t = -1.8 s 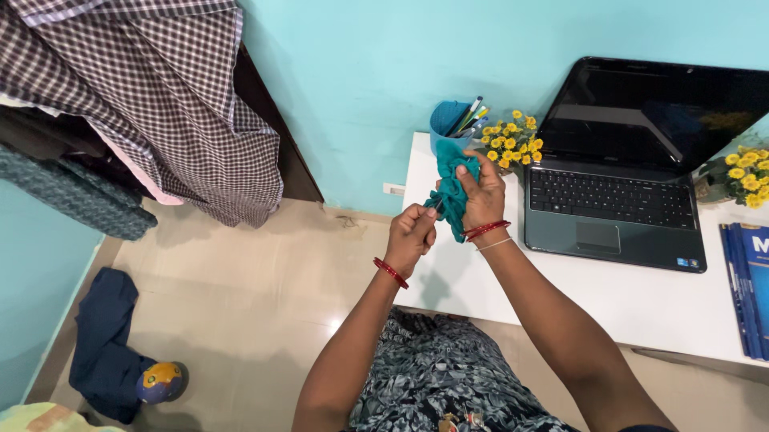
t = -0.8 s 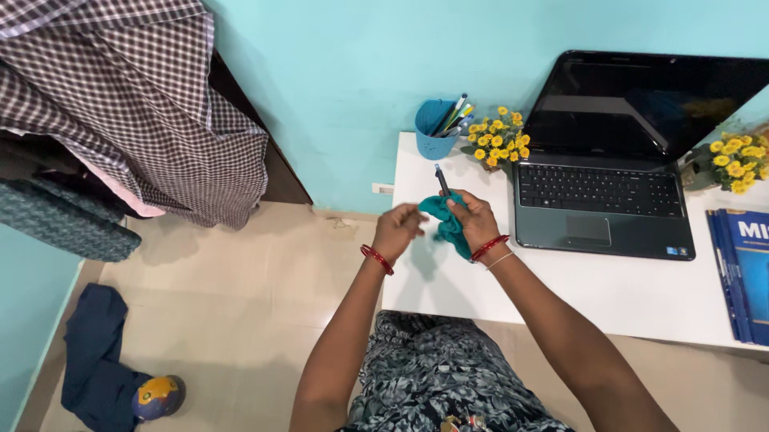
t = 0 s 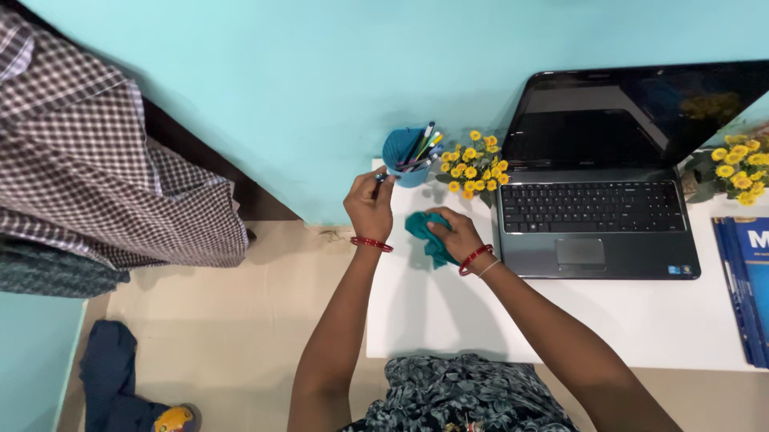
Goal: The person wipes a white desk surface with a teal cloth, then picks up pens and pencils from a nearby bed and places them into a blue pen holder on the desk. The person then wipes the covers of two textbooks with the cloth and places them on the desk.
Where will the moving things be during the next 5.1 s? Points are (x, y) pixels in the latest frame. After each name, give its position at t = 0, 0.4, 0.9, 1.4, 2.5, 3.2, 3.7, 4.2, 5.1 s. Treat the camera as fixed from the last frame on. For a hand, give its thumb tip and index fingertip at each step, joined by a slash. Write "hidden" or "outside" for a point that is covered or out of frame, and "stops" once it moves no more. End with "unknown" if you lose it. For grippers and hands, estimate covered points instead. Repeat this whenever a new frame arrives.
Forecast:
teal cloth: (427, 236) (412, 242) (440, 253) (437, 260) (437, 260) (437, 260) (437, 260) hidden hidden
dark blue pen: (379, 182) (408, 174) (402, 163) (402, 163) hidden hidden hidden hidden hidden
left hand: (390, 177)/(387, 176) (394, 171)/(389, 154) (388, 221)/(392, 219) (305, 240)/(345, 222) outside outside outside outside outside
right hand: (429, 224)/(427, 214) (410, 222)/(410, 208) (433, 244)/(437, 230) (429, 211)/(408, 218) (248, 402)/(231, 423) outside outside outside outside

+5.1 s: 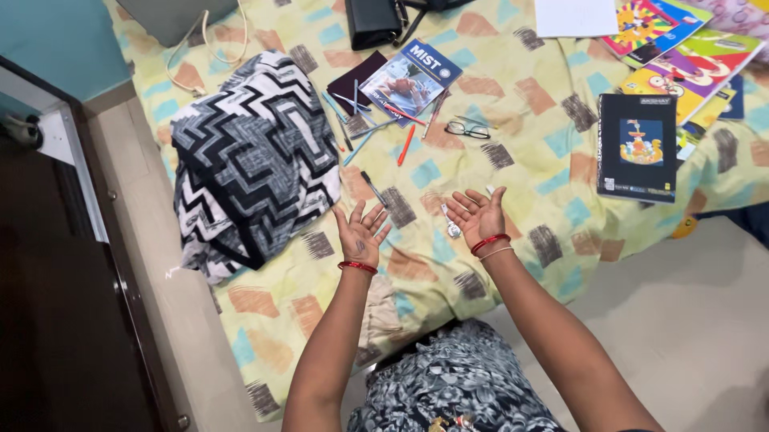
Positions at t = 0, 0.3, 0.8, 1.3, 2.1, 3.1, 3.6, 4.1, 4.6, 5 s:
grey pen: hidden hidden hidden (441, 100) (441, 100) (439, 113) (445, 171) (444, 177) (467, 227) (496, 279)
pink-red pen: (405, 115) (405, 115) (405, 115) (405, 115) (405, 115) (424, 116) (433, 124) (409, 132) (428, 155) (480, 193)
maroon pencil: hidden (428, 112) (428, 112) (428, 112) (428, 112) (440, 111) (435, 132) (426, 134) (451, 160) (495, 205)
left hand: (335, 209)/(364, 200) (353, 186)/(377, 184) (371, 150)/(390, 155) (381, 119)/(395, 131) (396, 120)/(399, 138) (402, 125)/(401, 140) (403, 135)/(402, 144) (423, 147)/(429, 153) (445, 169)/(452, 168) (491, 210)/(496, 214)
right hand: (504, 187)/(466, 192) (497, 159)/(465, 169) (495, 137)/(467, 149) (461, 118)/(448, 134) (413, 118)/(437, 98) (426, 129)/(434, 129) (434, 147)/(436, 155) (423, 156)/(423, 163) (457, 177)/(447, 192) (498, 228)/(487, 228)

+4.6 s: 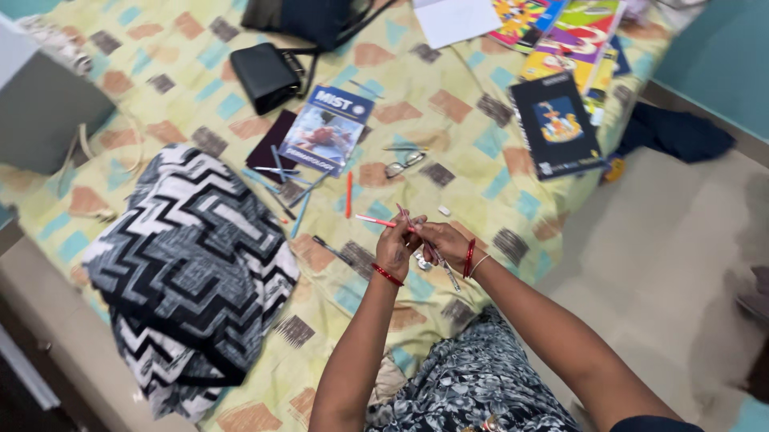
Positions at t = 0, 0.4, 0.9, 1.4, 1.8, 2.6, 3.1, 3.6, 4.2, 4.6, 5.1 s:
grey pen: (448, 272) (497, 314) (593, 365) outside outside outside outside outside outside outside outside
pink-red pen: (382, 222) (460, 250) (645, 299) outside outside outside outside hidden hidden hidden hidden
maroon pencil: (407, 217) (472, 250) (617, 292) outside outside outside outside outside stops
left hand: (402, 218)/(408, 212) (463, 243)/(468, 243) (579, 280)/(581, 285) outside outside outside outside outside outside outside outside
right hand: (418, 226)/(413, 242) (478, 261)/(467, 263) (587, 298)/(571, 299) outside outside outside outside outside outside outside outside

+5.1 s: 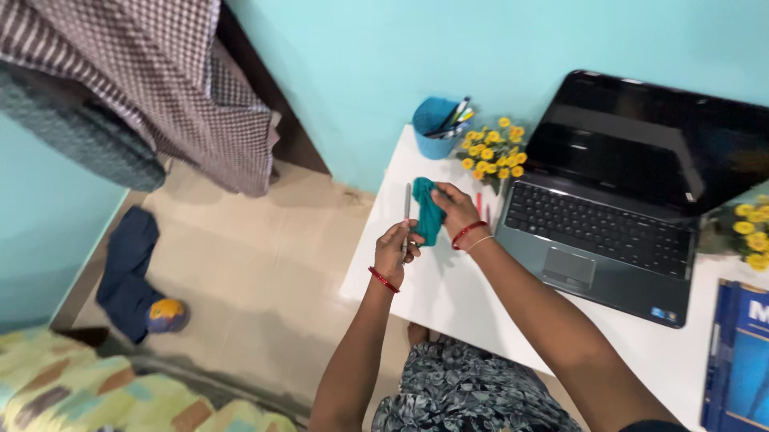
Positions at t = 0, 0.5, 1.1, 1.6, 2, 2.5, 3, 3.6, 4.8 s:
teal cloth: (427, 210) (489, 201) (487, 204) (467, 206) (459, 209) (505, 248) (488, 229) (496, 237) (493, 254)
grey pen: (406, 216) (481, 240) (495, 240) (488, 191) (484, 181) (500, 220) (504, 209) (481, 210) (504, 214)
left hand: (404, 222)/(415, 225) (478, 245)/(483, 253) (483, 258)/(494, 273) (477, 243)/(486, 263) (472, 243)/(480, 255) (498, 213)/(509, 211) (508, 197)/(498, 222) (460, 186)/(469, 197) (507, 212)/(517, 215)
right hand: (435, 192)/(429, 187) (516, 183)/(508, 176) (530, 185)/(507, 178) (506, 193)/(480, 192) (486, 205)/(473, 204) (515, 232)/(502, 237) (510, 224)/(517, 227) (510, 239)/(526, 245) (510, 221)/(499, 238)

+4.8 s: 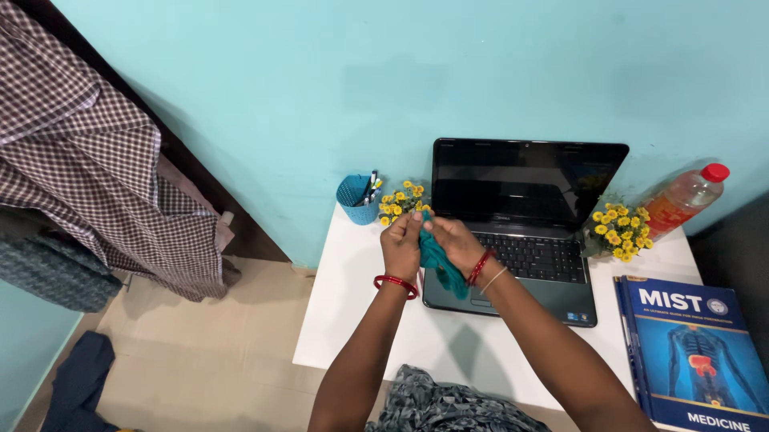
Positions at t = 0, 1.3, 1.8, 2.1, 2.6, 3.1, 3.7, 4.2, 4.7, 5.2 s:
teal cloth: (440, 262) (448, 259) (424, 234) (430, 234) (417, 241) (420, 247) (378, 247) (354, 247) (364, 249) (385, 248)
grey pen: (418, 217) (403, 232) (419, 249) (422, 251) hidden hidden hidden hidden hidden (343, 233)
left hand: (419, 214)/(429, 216) (405, 225)/(412, 217) (425, 249)/(428, 263) (433, 252)/(437, 264) (412, 255)/(415, 267) (414, 259)/(414, 267) (375, 262)/(374, 265) (355, 257)/(358, 265) (351, 257)/(357, 259) (346, 241)/(349, 240)
right hand: (426, 222)/(423, 239) (446, 232)/(442, 240) (429, 211)/(423, 209) (437, 202)/(426, 212) (418, 224)/(411, 217) (423, 213)/(415, 218) (371, 236)/(371, 228) (344, 224)/(359, 237) (342, 224)/(362, 236) (365, 229)/(383, 236)

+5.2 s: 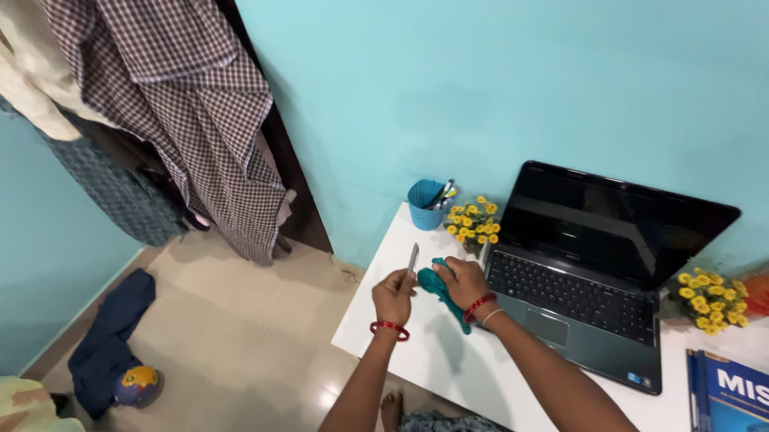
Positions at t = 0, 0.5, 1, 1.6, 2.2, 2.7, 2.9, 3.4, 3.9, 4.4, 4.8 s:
teal cloth: (440, 292) (521, 344) (521, 344) (521, 344) (521, 344) (521, 344) (521, 344) (521, 344) (521, 344) (521, 344) (532, 321)
grey pen: (411, 264) (449, 281) (475, 266) (508, 223) (508, 223) (504, 225) (504, 231) (504, 230) (504, 229) (529, 209) (529, 209)
left hand: (413, 273)/(415, 273) (447, 291)/(448, 285) (469, 275)/(472, 269) (490, 248)/(492, 232) (503, 239)/(507, 233) (499, 238)/(502, 234) (496, 240)/(498, 237) (495, 241)/(497, 238) (490, 245)/(498, 238) (495, 262)/(493, 245) (500, 282)/(494, 280)
right hand: (434, 266)/(449, 278) (470, 279)/(469, 272) (489, 272)/(491, 264) (534, 232)/(534, 224) (533, 239)/(530, 232) (531, 239)/(528, 234) (529, 241)/(525, 236) (526, 245)/(521, 240) (526, 240)/(523, 230) (516, 316)/(517, 300) (532, 325)/(523, 321)

